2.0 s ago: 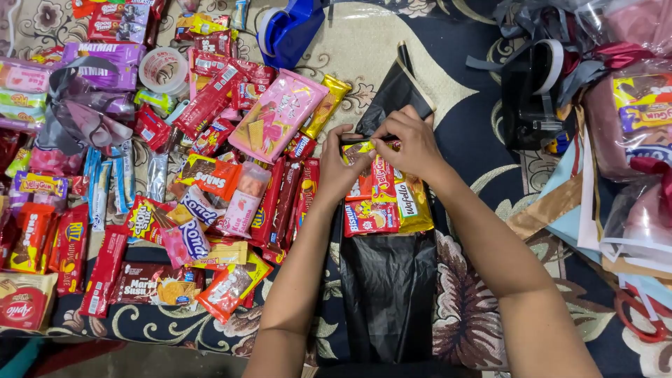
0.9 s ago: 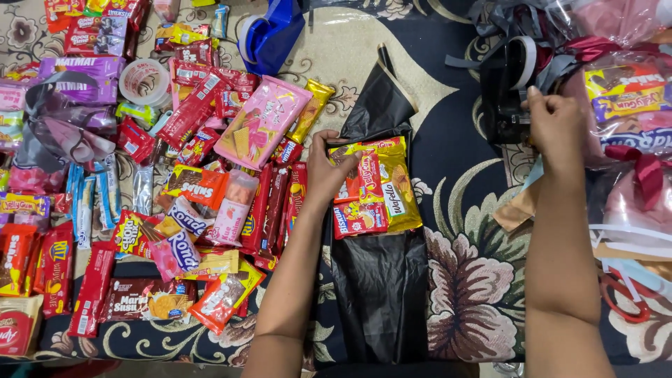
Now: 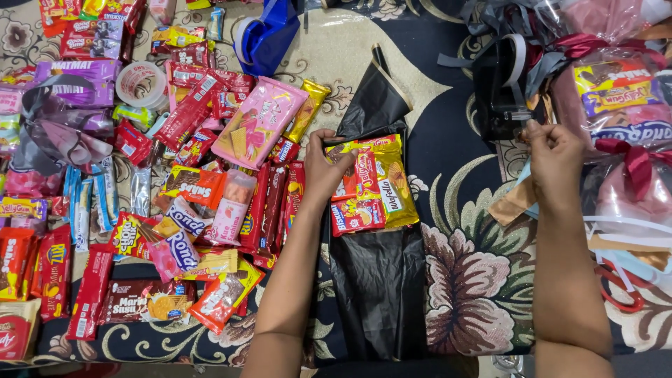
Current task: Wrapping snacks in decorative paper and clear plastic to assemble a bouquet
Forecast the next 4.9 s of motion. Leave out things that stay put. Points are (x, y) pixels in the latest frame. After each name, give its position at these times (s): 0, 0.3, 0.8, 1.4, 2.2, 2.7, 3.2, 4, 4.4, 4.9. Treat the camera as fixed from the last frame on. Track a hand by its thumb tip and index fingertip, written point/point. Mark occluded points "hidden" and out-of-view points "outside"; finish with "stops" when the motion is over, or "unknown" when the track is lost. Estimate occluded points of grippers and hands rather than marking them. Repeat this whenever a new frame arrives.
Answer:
small piece of clear tape: (524, 113) (521, 120) (512, 134) (367, 136) (345, 144) (342, 146) (345, 146) hidden hidden hidden
left hand: (355, 152)/(334, 137) (356, 152)/(334, 137) (356, 152)/(336, 137) (357, 155)/(335, 136) (355, 157)/(333, 128) (354, 157)/(334, 131) (352, 162)/(338, 138) (335, 155)/(333, 132) (328, 152)/(333, 130) (389, 155)/(388, 137)
right hand: (530, 122)/(526, 134) (523, 129)/(520, 145) (514, 133)/(512, 142) (370, 134)/(378, 127) (354, 146)/(351, 142) (354, 145)/(351, 140) (356, 148)/(353, 144) (381, 127)/(382, 119) (431, 171)/(430, 169) (413, 140)/(410, 130)

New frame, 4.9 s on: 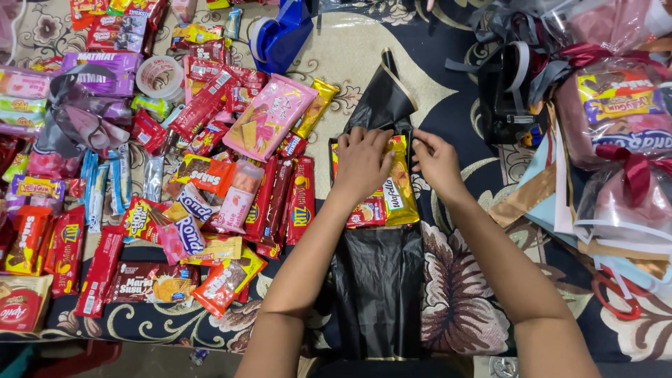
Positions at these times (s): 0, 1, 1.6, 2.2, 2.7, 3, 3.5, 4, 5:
left hand: (392, 154)/(393, 137) (370, 134)/(384, 96) (373, 140)/(383, 122) (367, 135)/(374, 124) (363, 130)/(374, 114) (366, 133)/(373, 122) (366, 128)/(374, 116) (367, 129)/(370, 127) (368, 124)/(362, 130)
right hand: (417, 141)/(414, 131) (394, 144)/(390, 125) (394, 145)/(387, 129) (392, 143)/(384, 127) (388, 132)/(396, 131) (385, 130)/(392, 136) (381, 130)/(385, 128) (383, 126)/(390, 131) (390, 129)/(379, 127)

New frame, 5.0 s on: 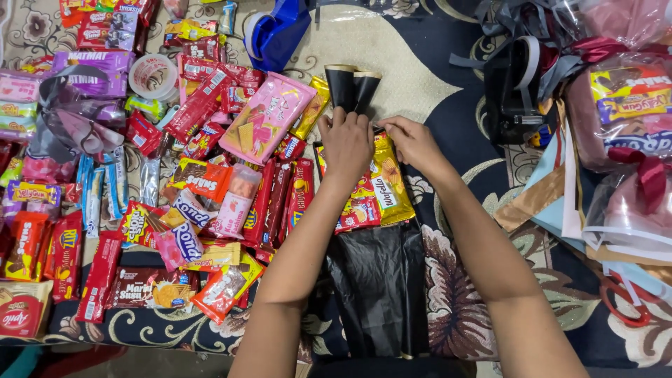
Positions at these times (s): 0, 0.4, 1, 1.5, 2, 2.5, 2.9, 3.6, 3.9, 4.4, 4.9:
left hand: (370, 124)/(364, 129) (366, 124)/(364, 126) (301, 124)/(306, 106) (347, 143)/(364, 119) (348, 146)/(361, 130) (354, 144)/(356, 140) (356, 143)/(357, 140) (353, 143)/(362, 130) (349, 146)/(361, 123) (352, 145)/(353, 140) (351, 144)/(356, 133)
right hand: (393, 129)/(382, 126) (387, 128)/(379, 123) (381, 139)/(378, 121) (380, 140)/(369, 125) (382, 137)/(370, 130) (387, 134)/(374, 125) (390, 134)/(375, 121) (385, 133)/(365, 133) (387, 131)/(369, 130) (386, 133)/(368, 133) (383, 130)/(379, 123)

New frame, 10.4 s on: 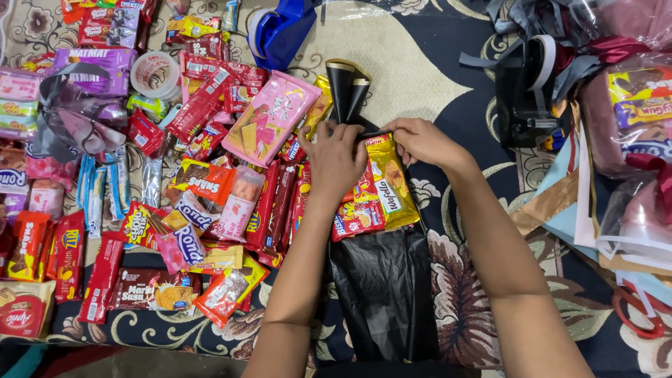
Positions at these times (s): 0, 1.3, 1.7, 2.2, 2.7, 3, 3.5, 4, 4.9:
small piece of clear tape: hidden hidden hidden hidden hidden hidden hidden (555, 103) (542, 125)
right hand: (397, 135)/(387, 131) (396, 154)/(394, 130) (392, 140)/(393, 132) (390, 133)/(398, 143) (401, 152)/(398, 146) (414, 155)/(413, 138) (567, 101)/(567, 110) (560, 104)/(554, 115) (547, 138)/(555, 150)

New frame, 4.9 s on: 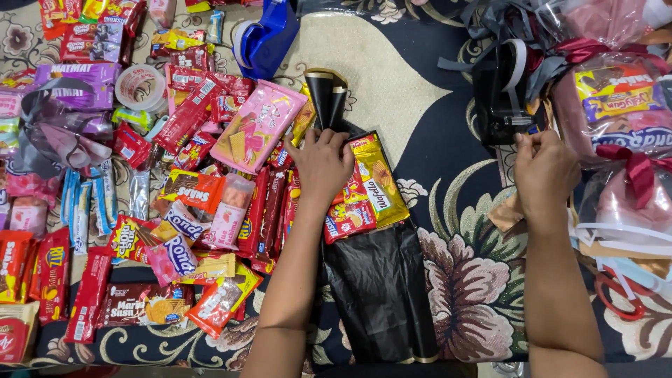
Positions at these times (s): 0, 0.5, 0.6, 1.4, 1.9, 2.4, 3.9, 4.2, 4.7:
small piece of clear tape: (518, 123) (410, 153) (393, 143) (356, 139) (353, 143) hidden hidden hidden hidden
left hand: (346, 145)/(347, 138) (346, 149)/(343, 126) (345, 148)/(342, 122) (345, 151)/(352, 133) (345, 150)/(350, 143) (344, 148)/(347, 144) (349, 235)/(315, 201) (380, 232)/(324, 182) (398, 281)/(370, 228)
right hand: (523, 135)/(531, 146) (415, 154)/(417, 122) (393, 140)/(398, 117) (360, 139)/(365, 135) (359, 140)/(358, 140) (370, 155)/(362, 153) (396, 190)/(402, 170) (396, 193)/(402, 179) (416, 142)/(415, 139)

